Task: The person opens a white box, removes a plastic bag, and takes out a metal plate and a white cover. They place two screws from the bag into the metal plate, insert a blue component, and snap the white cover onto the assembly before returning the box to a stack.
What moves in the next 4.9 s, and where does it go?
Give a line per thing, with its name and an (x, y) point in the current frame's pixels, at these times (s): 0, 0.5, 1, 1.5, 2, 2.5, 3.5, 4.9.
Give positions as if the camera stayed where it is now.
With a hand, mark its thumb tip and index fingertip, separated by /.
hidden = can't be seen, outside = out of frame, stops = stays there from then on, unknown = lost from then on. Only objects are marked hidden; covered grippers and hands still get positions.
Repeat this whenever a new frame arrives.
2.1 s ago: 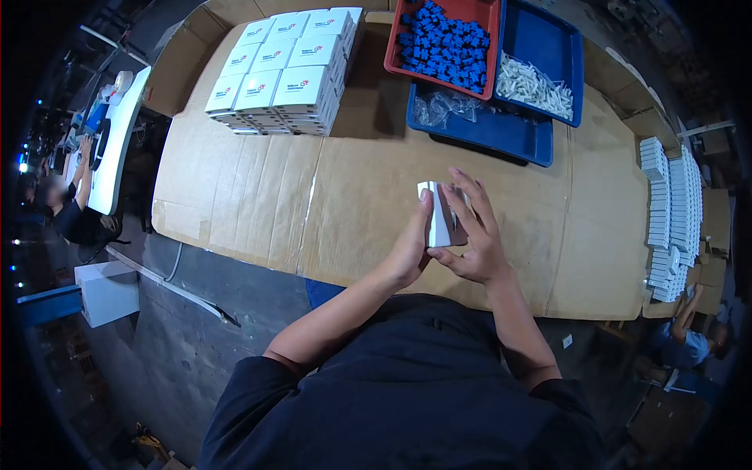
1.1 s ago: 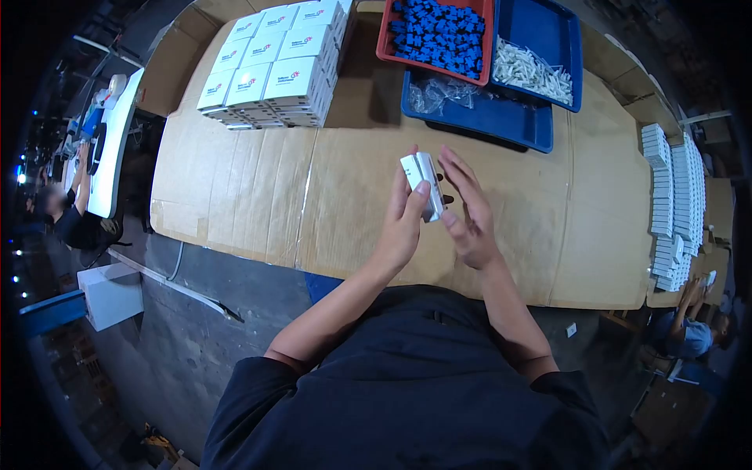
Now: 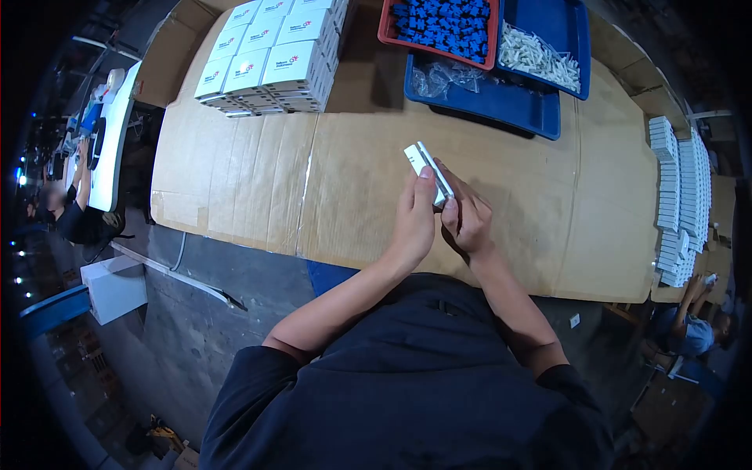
white plastic box base: (423, 175) (445, 179) (425, 180) (426, 185) (429, 183) (422, 187) (424, 193) (429, 188)
white square cover: (436, 172) (459, 175) (436, 177) (439, 181) (437, 181) (431, 186) (435, 192) (439, 185)
left hand: (422, 167)/(442, 181) (455, 216)/(425, 135) (431, 169)/(428, 134) (436, 186)/(429, 138) (453, 218)/(417, 142) (441, 231)/(415, 148) (420, 222)/(419, 158) (450, 220)/(422, 146)
right hand: (447, 197)/(444, 166) (474, 169)/(448, 156) (430, 204)/(441, 158) (438, 208)/(439, 165) (440, 184)/(431, 166) (421, 197)/(425, 164) (439, 204)/(427, 174) (445, 187)/(428, 166)

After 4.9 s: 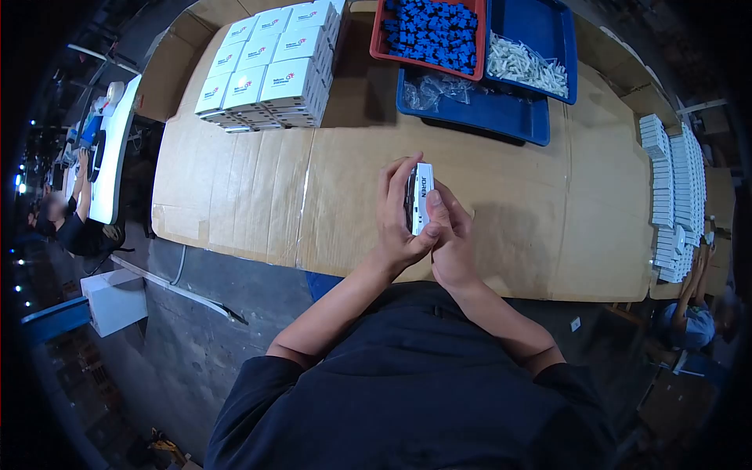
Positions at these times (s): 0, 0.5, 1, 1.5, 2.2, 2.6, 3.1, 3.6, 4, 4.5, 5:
white plastic box base: (421, 197) (425, 204) (420, 208) (419, 185) (426, 196) (447, 174) (415, 173) (408, 178) (400, 177) (426, 189) (409, 184)
white square cover: (430, 194) (436, 201) (433, 206) (428, 186) (442, 199) (459, 174) (428, 173) (418, 177) (414, 176) (435, 185) (423, 183)
left hand: (440, 226)/(413, 158) (432, 223)/(420, 168) (420, 229)/(415, 173) (425, 210)/(408, 150) (416, 181)/(452, 185) (452, 200)/(442, 172) (421, 175)/(425, 160) (411, 175)/(429, 195) (408, 178)/(399, 152) (427, 200)/(407, 151) (401, 191)/(411, 153)
right hand: (436, 195)/(420, 176) (442, 203)/(419, 218) (440, 206)/(415, 208) (442, 195)/(426, 176) (430, 237)/(447, 172) (490, 203)/(452, 154) (436, 209)/(437, 174) (432, 203)/(432, 181) (436, 202)/(426, 175) (432, 197)/(434, 165) (419, 218)/(429, 177)

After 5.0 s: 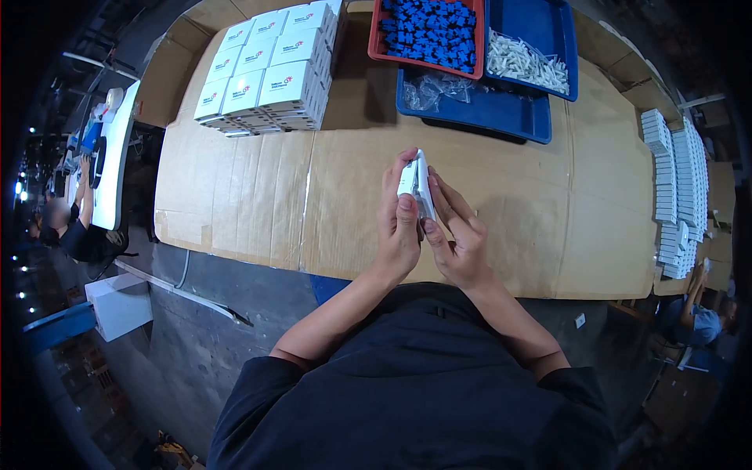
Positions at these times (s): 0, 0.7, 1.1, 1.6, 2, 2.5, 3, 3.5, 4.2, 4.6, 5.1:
white plastic box base: (410, 188) (443, 210) (452, 210) (443, 206) (432, 196) (433, 192) (433, 196) (418, 189) (437, 206) (414, 191) (412, 190)
white square cover: (424, 187) (459, 213) (471, 216) (465, 213) (452, 201) (449, 192) (451, 195) (438, 181) (496, 172) (490, 191) (480, 205)
left hand: (401, 196)/(411, 155) (457, 256)/(440, 170) (462, 260)/(448, 177) (439, 236)/(439, 173) (437, 218)/(418, 158) (443, 218)/(424, 158) (428, 214)/(424, 164) (390, 166)/(423, 160) (407, 176)/(449, 186) (411, 206)/(397, 165) (413, 237)/(415, 209)
right hand: (421, 222)/(430, 180) (455, 192)/(417, 203) (463, 195)/(419, 201) (463, 198)/(435, 205) (456, 185)/(431, 185) (435, 196)/(430, 171) (449, 198)/(425, 188) (425, 233)/(444, 161) (484, 199)/(485, 152) (479, 208)/(488, 203) (469, 238)/(474, 225)

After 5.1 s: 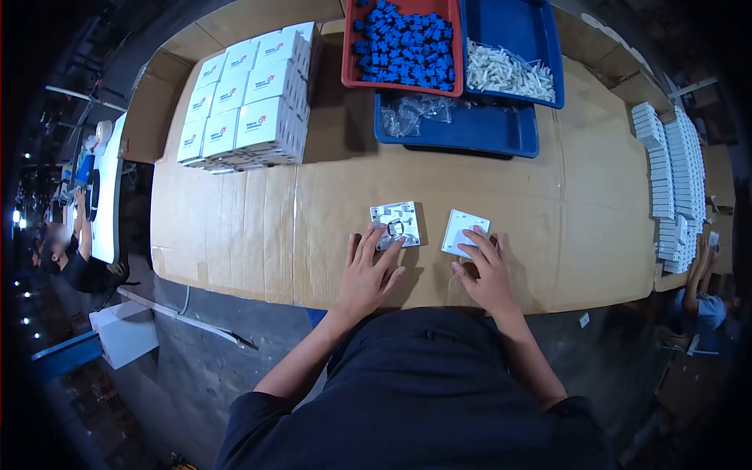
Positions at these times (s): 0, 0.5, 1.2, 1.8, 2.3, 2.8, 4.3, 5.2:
small clear plastic bag: hidden hidden (462, 126) (420, 213) (415, 213) (416, 211) (424, 225) (420, 234)
left hand: (401, 268)/(401, 240) (408, 259)/(400, 227) (392, 248)/(384, 224) (400, 205)/(406, 206) (389, 199)/(399, 203) (426, 221)/(421, 218) (407, 213)/(412, 209) (427, 243)/(426, 215)
right hand: (458, 265)/(462, 251) (453, 164)/(456, 155) (471, 129)/(464, 126) (460, 207)/(463, 192) (437, 217)/(434, 219) (433, 222)/(432, 220) (437, 223)/(433, 211) (434, 228)/(432, 222)

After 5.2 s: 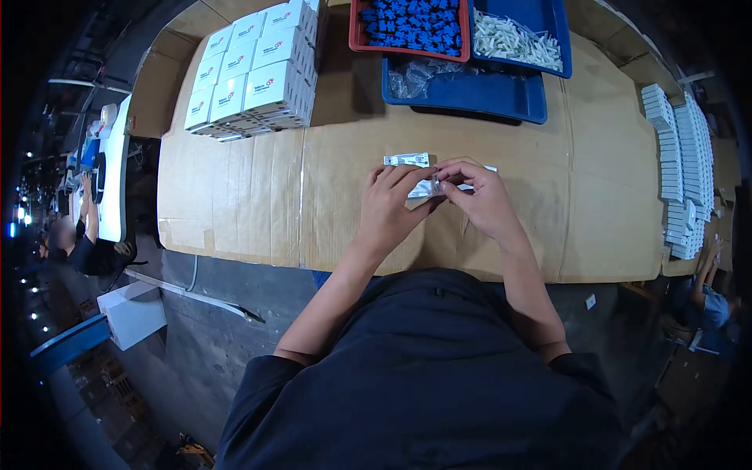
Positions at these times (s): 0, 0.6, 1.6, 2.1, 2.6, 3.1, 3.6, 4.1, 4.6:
small clear plastic bag: (428, 189) (430, 189) (422, 212) (422, 211) (432, 205) (431, 210) (431, 218) (430, 209) (435, 213)
small metal screw: hidden hidden hidden (538, 31) (466, 152) (435, 196) (433, 210) hidden hidden
left hand: (434, 199)/(434, 169) (432, 189)/(437, 185) (410, 191)/(439, 213) (413, 193)/(439, 214) (419, 181)/(449, 203) (422, 188)/(446, 200) (425, 190)/(445, 201) (419, 184)/(444, 199) (424, 186)/(455, 208)
right hand: (442, 183)/(439, 177) (474, 142)/(461, 151) (535, 45)/(538, 45) (541, 32)/(541, 30) (473, 149)/(470, 144) (443, 197)/(443, 193) (438, 196)/(431, 199) (445, 203)/(440, 200) (455, 169)/(455, 169)

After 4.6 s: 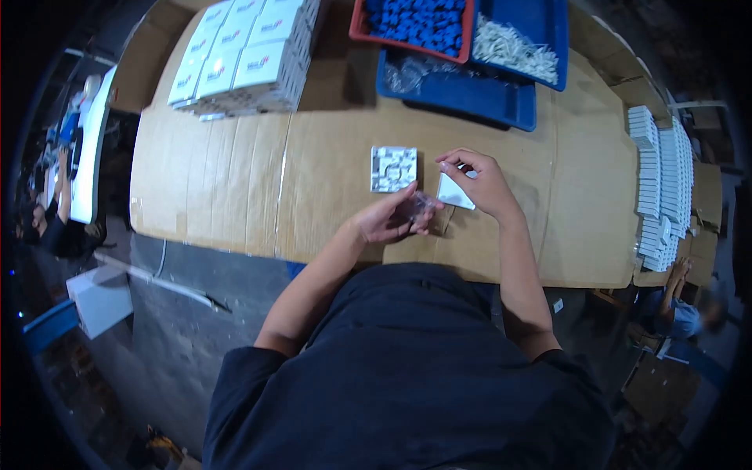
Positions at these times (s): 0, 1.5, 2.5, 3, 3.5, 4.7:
small clear plastic bag: (419, 209) (422, 207) (419, 209) (419, 211) (417, 206) (427, 189)
small metal screw: hidden (527, 64) (425, 201) (422, 205) (420, 200) hidden
left hand: (411, 181)/(439, 206) (417, 185)/(441, 208) (418, 188)/(433, 200) (417, 188)/(433, 203) (414, 184)/(432, 196) (414, 192)/(420, 192)
right hand: (445, 167)/(444, 168) (527, 69)/(522, 63) (432, 202)/(430, 195) (428, 203)/(424, 203) (420, 203)/(418, 199) (441, 189)/(433, 185)

